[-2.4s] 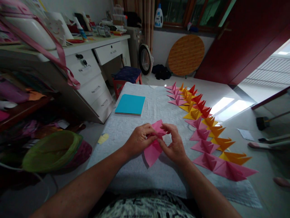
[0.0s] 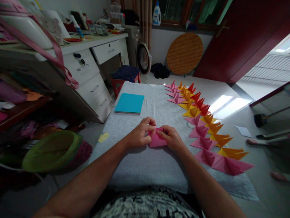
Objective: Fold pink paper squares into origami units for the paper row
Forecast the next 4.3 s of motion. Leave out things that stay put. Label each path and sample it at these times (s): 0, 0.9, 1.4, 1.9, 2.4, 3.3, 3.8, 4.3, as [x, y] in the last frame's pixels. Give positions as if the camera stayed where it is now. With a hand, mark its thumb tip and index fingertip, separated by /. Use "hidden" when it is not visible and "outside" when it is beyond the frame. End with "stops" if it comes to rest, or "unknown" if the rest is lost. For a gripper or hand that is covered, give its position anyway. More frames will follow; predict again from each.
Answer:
pink origami paper: [157, 138] [155, 135] [153, 135] [152, 136] [153, 137] [156, 135] [159, 125] [157, 131]
left hand: [151, 138]/[152, 138] [152, 134]/[149, 134] [151, 133]/[149, 129] [147, 131]/[145, 131] [151, 135]/[148, 132] [155, 135]/[153, 131] [161, 134]/[160, 126] [158, 129]/[156, 124]
right hand: [157, 132]/[160, 137] [161, 126]/[158, 130] [159, 134]/[159, 128] [156, 137]/[154, 141] [158, 138]/[157, 127] [157, 137]/[159, 121] [159, 136]/[157, 134] [163, 130]/[165, 123]

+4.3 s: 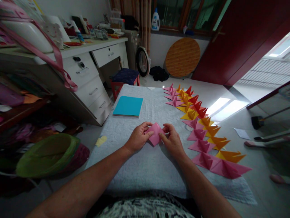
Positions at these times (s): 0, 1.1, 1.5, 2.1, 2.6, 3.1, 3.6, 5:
left hand: [156, 132]/[154, 127] [157, 154]/[159, 140] [156, 159]/[158, 142] [154, 158]/[158, 142] [155, 154]/[154, 140] [154, 137]/[150, 128] [155, 139]/[152, 131] [154, 136]/[152, 127]
right hand: [161, 133]/[163, 126] [155, 138]/[150, 133] [153, 136]/[155, 126] [162, 134]/[161, 123] [169, 133]/[166, 122] [168, 129]/[163, 131] [162, 136]/[162, 135] [164, 133]/[163, 125]

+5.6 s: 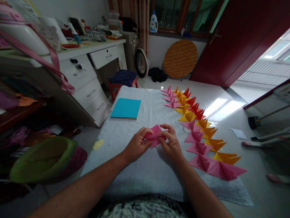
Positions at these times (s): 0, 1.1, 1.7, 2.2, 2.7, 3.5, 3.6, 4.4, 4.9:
pink origami paper: [155, 136] [152, 132] [152, 133] [151, 133] [149, 136] [147, 136] [147, 136] [149, 133] [150, 133]
left hand: [154, 142]/[154, 137] [151, 140]/[156, 136] [151, 140]/[158, 137] [151, 141]/[156, 140] [149, 142]/[152, 141] [153, 143]/[144, 145] [153, 143]/[144, 145] [151, 140]/[152, 136] [151, 140]/[153, 140]
right hand: [161, 137]/[157, 137] [162, 134]/[161, 134] [162, 134]/[161, 134] [161, 135]/[158, 136] [159, 141]/[154, 137] [154, 142]/[149, 135] [154, 142]/[149, 135] [156, 139]/[152, 137] [158, 140]/[155, 136]

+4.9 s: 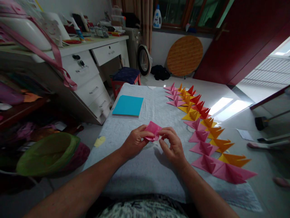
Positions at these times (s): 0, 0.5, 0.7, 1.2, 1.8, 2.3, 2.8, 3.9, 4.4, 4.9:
pink origami paper: [153, 131] [154, 137] [152, 138] [152, 141] [153, 138] [152, 140] [152, 140] [155, 136] [157, 132] [155, 134]
left hand: [153, 139]/[156, 139] [154, 143]/[154, 143] [154, 143]/[155, 139] [154, 143]/[158, 139] [153, 143]/[159, 138] [153, 144]/[160, 139] [156, 147]/[159, 142] [157, 144]/[153, 123] [157, 140]/[151, 119] [156, 142]/[156, 142]
right hand: [160, 139]/[158, 135] [162, 132]/[160, 142] [163, 131]/[161, 141] [159, 134]/[157, 138] [160, 133]/[158, 141] [159, 134]/[157, 141] [161, 133]/[158, 141] [160, 134]/[162, 136] [158, 135]/[159, 138] [156, 137]/[158, 141]

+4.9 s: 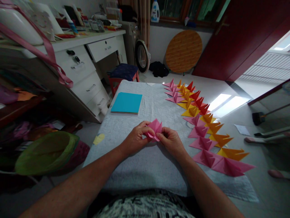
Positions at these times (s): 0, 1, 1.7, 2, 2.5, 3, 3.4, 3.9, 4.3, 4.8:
left hand: [156, 138]/[156, 138] [158, 140]/[156, 131] [157, 132]/[155, 131] [158, 134]/[154, 136] [160, 137]/[157, 137] [157, 136]/[152, 137] [158, 136]/[156, 137] [157, 136]/[157, 139] [159, 136]/[156, 140] [158, 135]/[157, 138]
right hand: [156, 134]/[157, 137] [154, 137]/[157, 132] [156, 136]/[159, 132] [155, 135]/[157, 138] [157, 134]/[159, 137] [158, 134]/[158, 135] [159, 133]/[158, 136] [158, 134]/[156, 134] [159, 134]/[156, 136] [165, 133]/[163, 135]

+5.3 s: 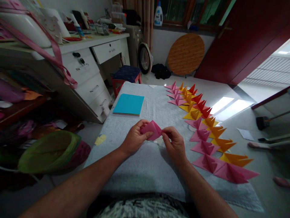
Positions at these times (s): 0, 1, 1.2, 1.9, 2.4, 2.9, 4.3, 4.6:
pink origami paper: [152, 131] [154, 130] [155, 131] [155, 133] [155, 136] [156, 136] [151, 130] [152, 129]
left hand: [154, 133]/[151, 125] [154, 136]/[150, 122] [154, 137]/[152, 125] [153, 138]/[153, 132] [149, 139]/[154, 137] [150, 140]/[154, 139] [154, 136]/[152, 135] [154, 137]/[155, 135]
right hand: [163, 134]/[162, 134] [161, 137]/[159, 125] [161, 137]/[162, 123] [162, 137]/[162, 125] [163, 139]/[159, 133] [163, 139]/[159, 133] [164, 134]/[164, 135] [163, 134]/[161, 133]

